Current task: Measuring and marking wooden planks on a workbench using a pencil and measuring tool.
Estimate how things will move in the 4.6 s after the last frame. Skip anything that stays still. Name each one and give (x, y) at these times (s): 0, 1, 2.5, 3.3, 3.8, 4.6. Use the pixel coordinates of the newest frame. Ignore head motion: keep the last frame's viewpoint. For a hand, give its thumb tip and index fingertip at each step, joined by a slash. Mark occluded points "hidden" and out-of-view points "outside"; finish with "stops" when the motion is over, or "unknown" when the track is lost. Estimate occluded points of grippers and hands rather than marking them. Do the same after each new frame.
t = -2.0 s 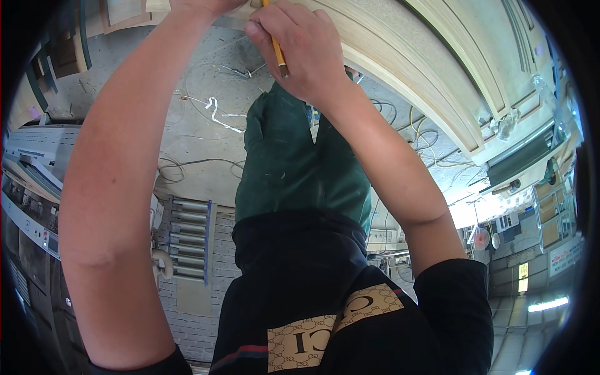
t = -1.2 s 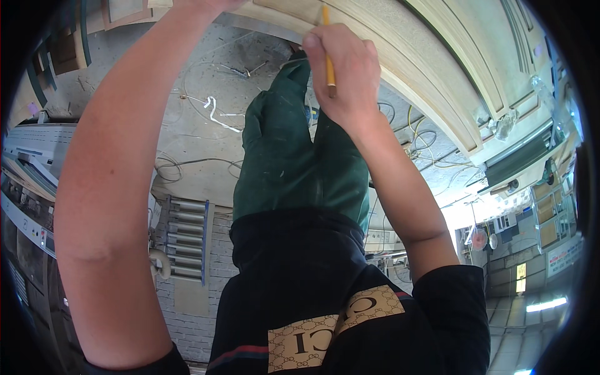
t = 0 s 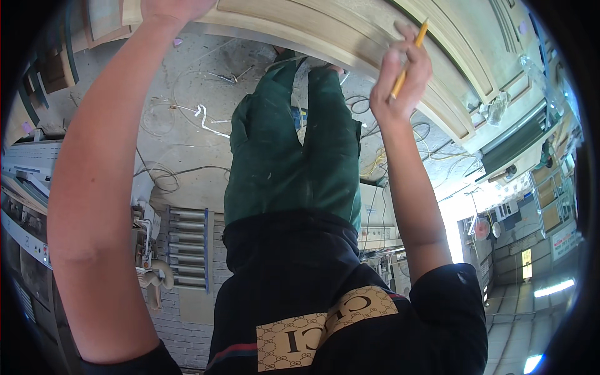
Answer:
yellow pencil: (409, 61) (371, 39) (349, 26) (360, 33) (411, 74) (354, 74)
right hand: (393, 45)/(386, 39) (367, 19)/(374, 8) (323, 22)/(320, 24) (335, 39)/(333, 35) (390, 69)/(386, 63) (336, 69)/(332, 65)

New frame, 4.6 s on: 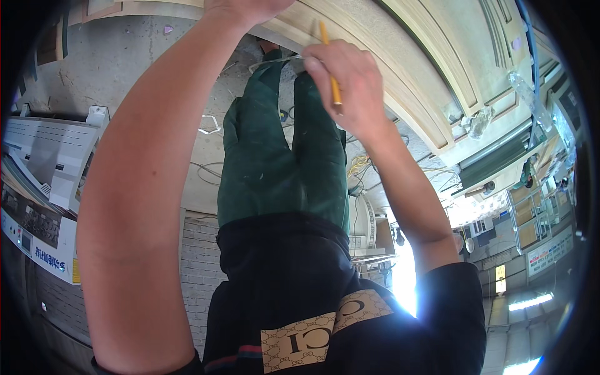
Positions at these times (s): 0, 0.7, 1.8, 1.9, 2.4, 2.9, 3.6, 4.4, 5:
yellow pencil: (331, 67) (365, 87) (427, 97) (419, 83) (399, 65) (398, 62) (393, 74) (385, 72) (425, 114)
long slotted wooden frame: (305, 22) (317, 32) (334, 41) (338, 42) (340, 45) (351, 53) (361, 63) (353, 62) (364, 67)
plain wooden plank: (294, 39) (308, 49) (326, 55) (330, 57) (332, 59) (346, 60) (358, 68) (348, 71) (359, 77)
left hand: outside outside outside outside outside (344, 3)/outside (367, 18)/(353, 12) (368, 16)/(355, 11) (385, 24)/(373, 18)
right hand: (313, 61)/(310, 57) (350, 76)/(351, 77) (421, 84)/(424, 72) (408, 69)/(420, 58) (391, 54)/(403, 45) (390, 52)/(399, 48) (398, 58)/(407, 49) (389, 67)/(384, 71) (410, 104)/(406, 101)

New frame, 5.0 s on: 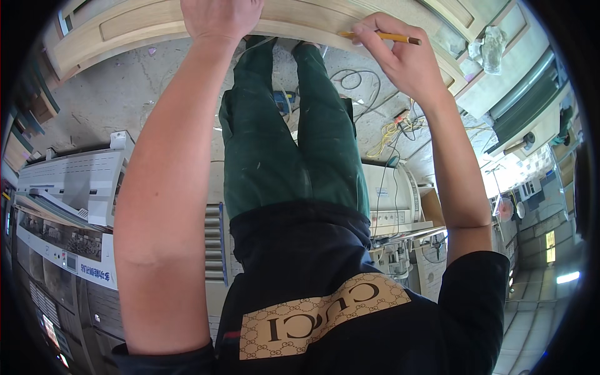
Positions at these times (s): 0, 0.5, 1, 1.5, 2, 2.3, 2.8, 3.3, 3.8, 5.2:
yellow pencil: (382, 37) (391, 40) (299, 50) (290, 46) (332, 55) (368, 66) (408, 80) (410, 28) (396, 26) (407, 54)
long slotted wooden frame: (272, 15) (278, 15) (269, 15) (272, 15) (294, 16) (302, 17) (311, 18) (311, 20) (319, 20) (327, 25)
plain wooden plank: (272, 28) (278, 27) (269, 26) (267, 19) (293, 20) (301, 21) (310, 22) (309, 23) (315, 31) (357, 40)
right hand: (351, 30)/(351, 31) (363, 35)/(361, 36) (282, 52)/(280, 40) (273, 51)/(274, 37) (321, 56)/(320, 42) (355, 61)/(357, 49) (397, 69)/(393, 62) (398, 18)/(407, 7) (394, 10)/(397, 7) (394, 43)/(384, 47)

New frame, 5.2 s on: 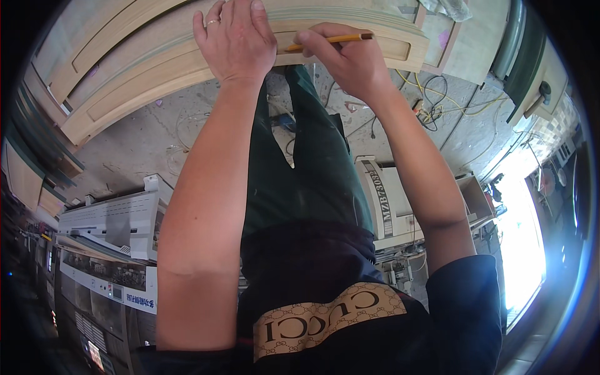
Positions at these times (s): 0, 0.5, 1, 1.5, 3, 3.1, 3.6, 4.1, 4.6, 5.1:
yellow pencil: (330, 40) (330, 35) (310, 41) (430, 59) (349, 81) (390, 87) (397, 78) (408, 73) (405, 72) (418, 68)
long slotted wooden frame: (244, 52) (246, 50) (261, 46) (277, 42) stops
left hand: (257, 5)/(254, 3) (254, 5)/(249, 4) (257, 8)/(250, 4) (254, 6)/(248, 5) (259, 3)/(252, 8) (259, 3)/(254, 7) (249, 7)/(241, 8) (249, 8)/(242, 9) (250, 9)/(244, 8) (252, 10)/(247, 8)
right hand: (305, 37)/(306, 45) (303, 43)/(313, 43) (286, 47)/(297, 44) (404, 56)/(409, 57) (330, 63)/(333, 56) (379, 62)/(374, 53) (384, 61)/(383, 55) (399, 56)/(402, 57) (396, 54)/(402, 62) (403, 50)/(404, 66)

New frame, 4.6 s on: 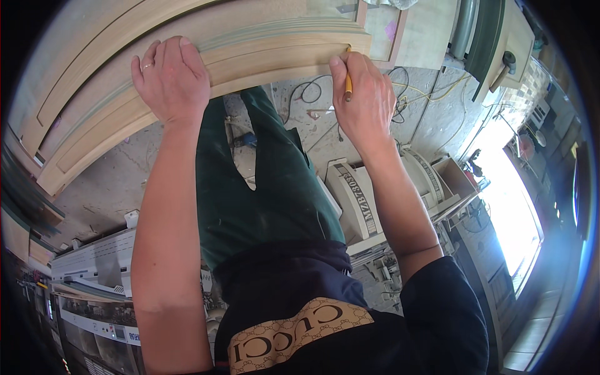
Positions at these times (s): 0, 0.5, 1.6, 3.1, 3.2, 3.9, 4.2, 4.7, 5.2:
yellow pencil: (349, 75) (363, 67) (297, 89) hidden hidden hidden hidden hidden hidden
long slotted wooden frame: (212, 70) (214, 71) (215, 72) (166, 81) (163, 79) (169, 77) (149, 68) (130, 18) outside
plain wooden plank: (215, 75) (217, 76) (218, 76) (168, 87) (164, 85) (169, 83) (150, 75) (130, 24) (157, 6)
left hand: (184, 43)/(181, 41) (186, 43)/(184, 41) (186, 42)/(184, 39) (124, 137)/(92, 102) (117, 136)/(90, 100) (108, 135)/(93, 100) (95, 142)/(77, 103) (74, 94)/(60, 57) (83, 75)/(74, 38)
right hand: (335, 58)/(345, 65) (343, 53)/(349, 68) (276, 71)/(276, 81) (331, 175)/(321, 177) (325, 183)/(315, 183) (301, 207)/(290, 203) (304, 200)/(290, 196) (298, 211)/(286, 207) (294, 223)/(284, 217)

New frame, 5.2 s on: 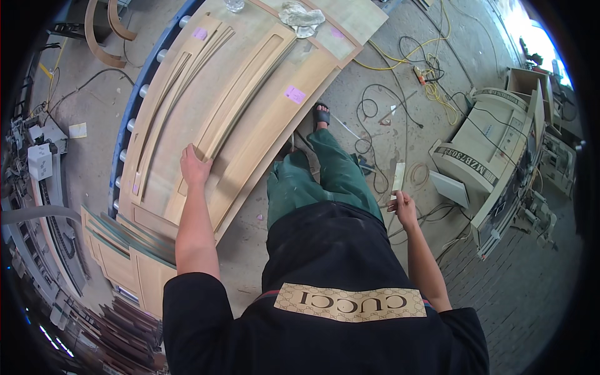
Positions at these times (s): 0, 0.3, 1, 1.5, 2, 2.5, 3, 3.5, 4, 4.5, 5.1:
long slotted wooden frame: (228, 108) (225, 115) (192, 112) (200, 130) (218, 127) (221, 127) (220, 126) (219, 120) stops
plain wooden plank: (231, 111) (223, 126) stops
wooden plank with pink label: (262, 136) (262, 136) (262, 136) (262, 136) (262, 136) (262, 136) (262, 136) (262, 136) (260, 139) (256, 140) (163, 228)
left hand: (210, 160)/(192, 143) (208, 161)/(189, 144) (170, 170)/(146, 158) (191, 173)/(169, 159) (209, 165)/(189, 148) (210, 165)/(190, 148) (210, 166)/(190, 149) (209, 164)/(191, 146) (263, 161)/(242, 138) (258, 162)/(240, 142) (231, 235)/(163, 183)
right hand: (398, 190)/(391, 192) (396, 185)/(389, 188) (392, 175)/(386, 178) (397, 174)/(391, 179) (400, 174)/(393, 179) (397, 174)/(391, 180) (395, 173)/(389, 178) (394, 171)/(388, 176) (395, 170)/(390, 175) (397, 143)/(391, 148) (356, 72)/(346, 60)

